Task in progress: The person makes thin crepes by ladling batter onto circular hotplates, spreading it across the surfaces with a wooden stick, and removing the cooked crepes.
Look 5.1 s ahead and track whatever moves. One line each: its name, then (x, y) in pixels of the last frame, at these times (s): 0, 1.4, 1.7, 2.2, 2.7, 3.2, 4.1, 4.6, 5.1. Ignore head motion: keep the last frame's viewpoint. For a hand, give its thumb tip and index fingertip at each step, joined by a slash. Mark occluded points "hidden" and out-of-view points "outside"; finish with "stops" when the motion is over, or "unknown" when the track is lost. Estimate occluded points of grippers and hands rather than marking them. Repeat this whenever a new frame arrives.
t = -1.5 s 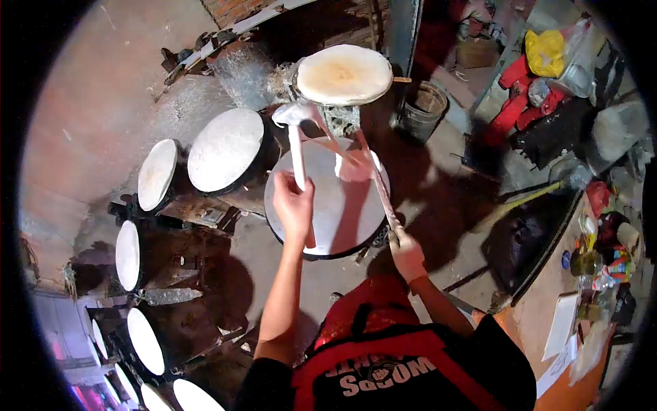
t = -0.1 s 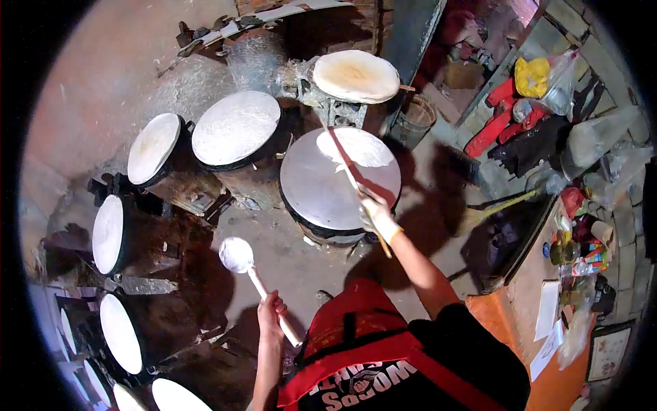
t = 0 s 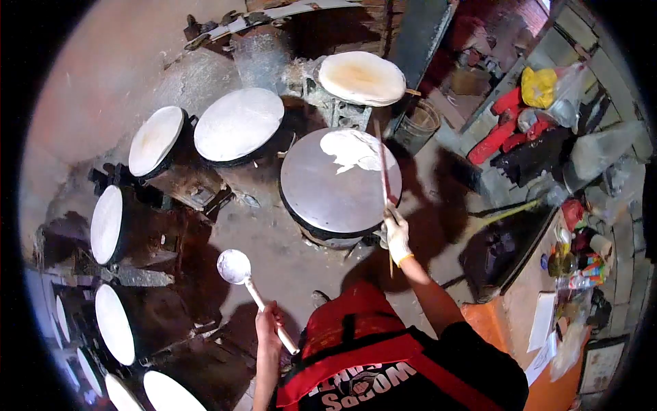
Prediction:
metal ladle with white handle: (254, 292) (328, 334) (336, 337) (307, 271) (246, 350) (257, 334) (321, 290) (328, 261) (320, 263)
long flat wooden stick: (386, 193) (362, 197) (353, 201) (383, 214) (273, 189) (347, 235) (394, 201) (407, 193) (385, 206)
left hand: (272, 301)/(269, 306) (351, 337)/(350, 336) (357, 341)/(354, 340) (323, 289)/(322, 288) (266, 359)/(265, 353) (270, 345)/(273, 340) (341, 301)/(336, 297) (343, 276)/(343, 275) (327, 276)/(331, 272)
right hand: (380, 211)/(380, 202) (407, 204)/(392, 199) (400, 209)/(386, 206) (440, 241)/(432, 243) (272, 200)/(273, 198) (347, 238)/(344, 238) (410, 216)/(403, 214) (402, 192)/(399, 185) (389, 219)/(388, 210)

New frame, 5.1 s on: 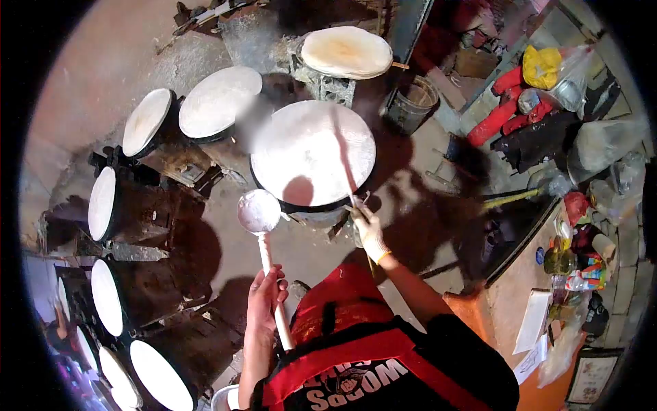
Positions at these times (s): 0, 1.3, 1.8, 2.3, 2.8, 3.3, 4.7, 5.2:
metal ladle with white handle: (267, 257) (207, 222) (156, 243) (105, 222) (89, 190) (122, 119) (151, 99) (126, 97)
long flat wooden stick: (352, 195) (298, 212) (204, 202) (124, 168) (122, 115) outside (193, 96) (162, 116)
thin round crepe with browned centre: (147, 121) (147, 121) (147, 121) (147, 121) (130, 113) outside (366, 59) (366, 59)
left hand: (272, 271)/(279, 265) (210, 226)/(211, 229) (155, 248)/(157, 249) (105, 226)/(110, 223) (88, 192)/(93, 191) (115, 130)/(119, 126) (149, 106)/(151, 106) (120, 106)/(120, 104)
right hand: (355, 210)/(356, 199) (320, 245)/(319, 233) (224, 233)/(225, 216) (138, 159)/(136, 154) (131, 97)/(136, 94) outside (191, 110)/(194, 115) (158, 131)/(162, 124)

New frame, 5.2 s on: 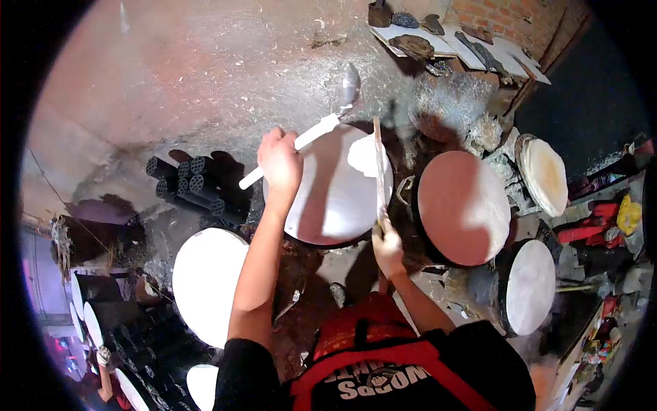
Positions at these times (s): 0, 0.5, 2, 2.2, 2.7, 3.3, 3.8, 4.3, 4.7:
metal ladle with white handle: (313, 134) (264, 279) (334, 356) (360, 366) (353, 351) (299, 374) (297, 392) (319, 376) (348, 351)
long flat wooden stick: (381, 200) (363, 214) (341, 192) (347, 209) (382, 195) (355, 256) (328, 282) (345, 277) (347, 286)
left hand: (291, 148)/(293, 144) (278, 285)/(277, 292) (349, 351)/(350, 347) (373, 360)/(373, 354) (370, 346)/(366, 342) (315, 380)/(312, 369) (312, 398)/(311, 390) (335, 381)/(338, 378) (364, 357)/(367, 354)
right hand: (376, 229)/(380, 216) (361, 229)/(363, 219) (367, 204)/(358, 195) (392, 205)/(380, 202) (426, 202)/(412, 197) (363, 283)/(354, 282) (334, 298)/(329, 295) (361, 293)/(358, 288) (371, 293)/(364, 286)

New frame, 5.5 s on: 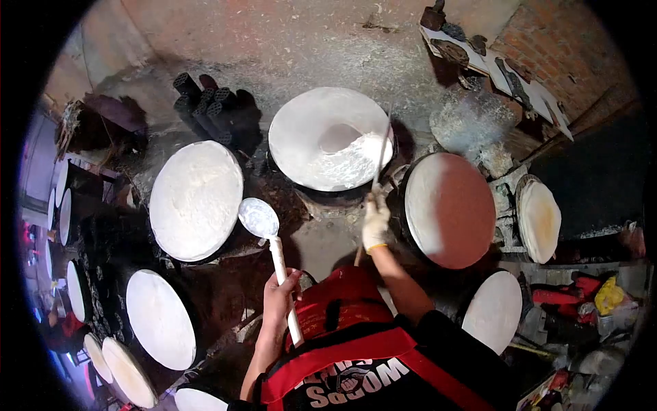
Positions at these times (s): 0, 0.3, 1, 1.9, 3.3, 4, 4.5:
metal ladle with white handle: (278, 260) (279, 255) (281, 259) (282, 205) (299, 349) (301, 356) (283, 367)
long flat wooden stick: (377, 183) (369, 187) (367, 161) (371, 172) (293, 372) (298, 377) (287, 385)
left hand: (297, 273)/(298, 273) (293, 264)/(294, 265) (289, 268)/(290, 270) (288, 213)/(294, 211) (308, 354)/(311, 352) (309, 358)/(311, 359) (292, 368)/(295, 368)
right hand: (365, 195)/(371, 184) (359, 196)/(364, 188) (365, 179)/(366, 169) (376, 212)/(372, 195) (338, 239)/(340, 234) (342, 238)/(345, 234) (299, 328)/(297, 327)

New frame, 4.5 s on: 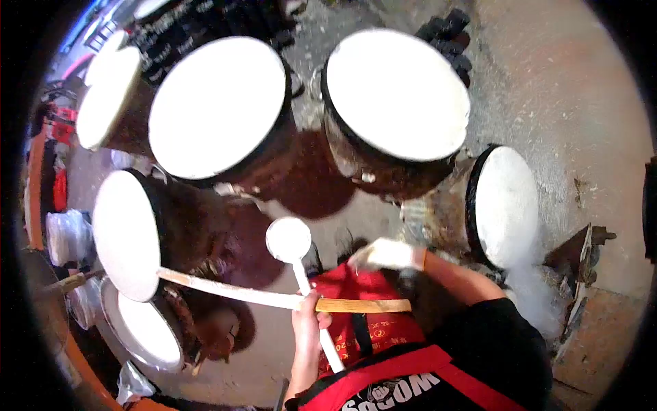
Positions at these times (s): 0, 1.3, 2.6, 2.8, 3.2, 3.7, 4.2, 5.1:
metal ladle with white handle: (302, 279) (189, 408) (137, 377) (155, 392) (172, 384) (161, 371) hidden (106, 399)
long flat wooden stick: (279, 300) (152, 356) (124, 55) (135, 74) (152, 349) (167, 369) (133, 394) (105, 357)
thin round pale crepe: (126, 234) (126, 234) (98, 120) (92, 137) stops
left hand: (312, 293)/(311, 294) (192, 408)/(193, 405) (139, 384)/(138, 374) (158, 399)/(156, 390) (175, 385)/(166, 378) (162, 368)/(163, 372) unknown
right hand: (367, 267)/(356, 260) (157, 334)/(149, 332) (126, 83)/(133, 80) (138, 98)/(141, 100) (157, 354)/(149, 344) (193, 378)/(175, 372) (170, 396)/(150, 398) (147, 372)/(124, 366)

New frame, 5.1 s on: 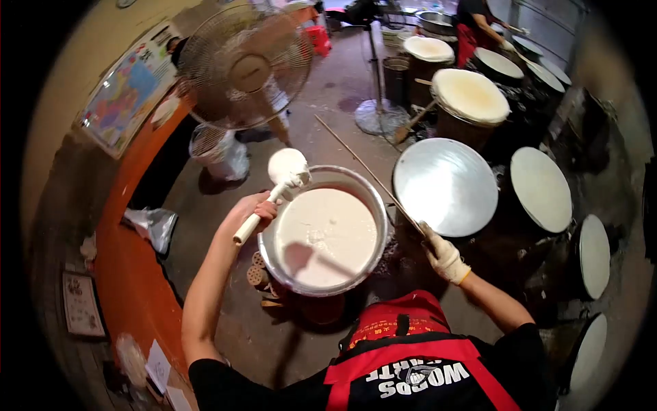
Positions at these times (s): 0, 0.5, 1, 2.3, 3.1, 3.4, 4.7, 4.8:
metal ladle with white handle: (274, 193) (428, 111) (468, 156) (359, 255) (356, 271) (361, 282) (366, 269) (358, 272)
long flat wooden stick: (384, 190) (451, 109) (496, 189) (468, 183) (456, 191) (448, 194) (462, 228) (472, 238)
left hand: (269, 193)/(276, 200) (414, 143)/(408, 122) (473, 157)/(466, 151) (373, 265)/(375, 265) (370, 277)/(371, 277) (376, 285)/(377, 288) (379, 280)/(379, 277) (369, 283)/(369, 282)
right hand: (430, 251)/(422, 223) (483, 166)/(478, 141) (499, 237)/(501, 224) (467, 195)/(468, 188) (483, 218)/(477, 211) (466, 206)/(459, 199) (492, 262)/(486, 253) (493, 277)/(488, 268)

